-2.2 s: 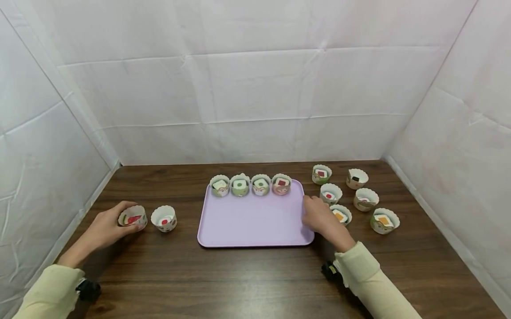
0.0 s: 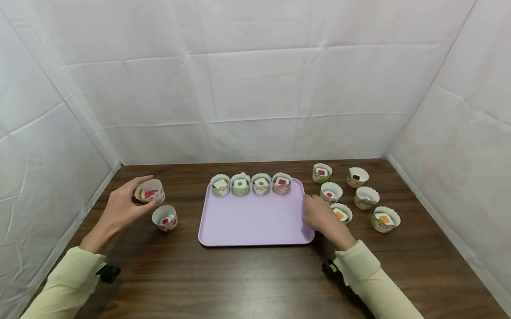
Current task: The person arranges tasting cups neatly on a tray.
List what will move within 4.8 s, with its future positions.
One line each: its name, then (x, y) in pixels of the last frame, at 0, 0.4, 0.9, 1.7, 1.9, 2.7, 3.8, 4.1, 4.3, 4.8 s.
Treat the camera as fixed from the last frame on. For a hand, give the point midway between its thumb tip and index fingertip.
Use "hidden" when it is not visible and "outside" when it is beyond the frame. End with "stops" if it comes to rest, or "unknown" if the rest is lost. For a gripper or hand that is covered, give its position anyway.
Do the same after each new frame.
paper cup with watermelon-slice piece: (149, 193) (159, 192) (172, 187) (194, 186) (199, 187) (213, 190) (216, 198) stops
left hand: (163, 187) (171, 185) (185, 182) (205, 182) (210, 182) (220, 187) (223, 196) stops

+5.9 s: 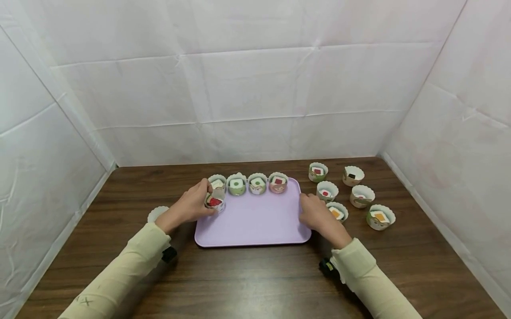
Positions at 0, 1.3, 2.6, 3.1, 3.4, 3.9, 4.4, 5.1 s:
white paper cup with red-dot piece: (158, 216) (158, 216) (161, 219) (164, 211) (169, 203) (191, 189) (208, 184) (233, 186)
left hand: (217, 200) (178, 199) (174, 215) (176, 206) (180, 198) (201, 185) (218, 180) (240, 183)

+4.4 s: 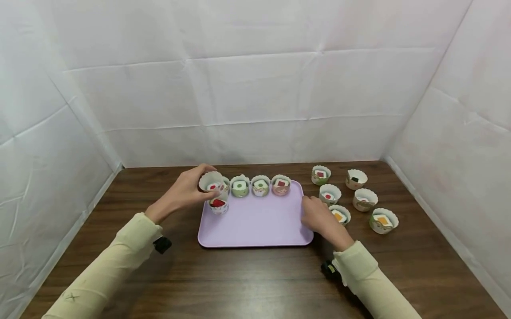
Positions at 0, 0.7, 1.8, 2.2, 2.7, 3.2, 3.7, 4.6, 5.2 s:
white paper cup with red-dot piece: (212, 184) (236, 187) (239, 195) (239, 198) (239, 200) stops
left hand: (221, 181) (243, 185) (248, 193) (247, 194) (246, 197) (247, 198) (247, 198) (207, 180) (211, 199)
right hand: (306, 209) (306, 209) (306, 209) (307, 207) (306, 209) (307, 208) (307, 207) (310, 194) (364, 183)

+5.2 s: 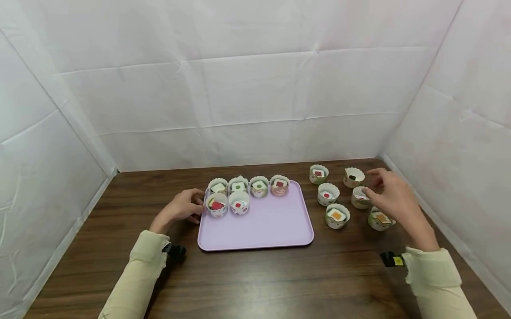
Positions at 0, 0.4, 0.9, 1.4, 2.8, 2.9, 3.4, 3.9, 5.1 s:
green paper cup with orange-square piece: (381, 220) (381, 220) (381, 220) (382, 218) (385, 218) (387, 218) (389, 214) (390, 209) (379, 199)
right hand: (362, 181) (372, 193) (376, 209) (375, 214) (379, 215) (380, 215) (382, 211) (383, 205) (372, 194)

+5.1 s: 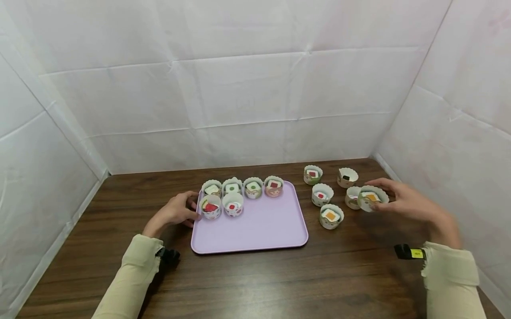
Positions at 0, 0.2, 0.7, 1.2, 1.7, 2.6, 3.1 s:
green paper cup with orange-square piece: (372, 198) (366, 197) (343, 194) (329, 190) (319, 188) (297, 188) (282, 188)
right hand: (365, 194) (359, 193) (338, 191) (323, 187) (314, 184) (294, 186) (279, 186)

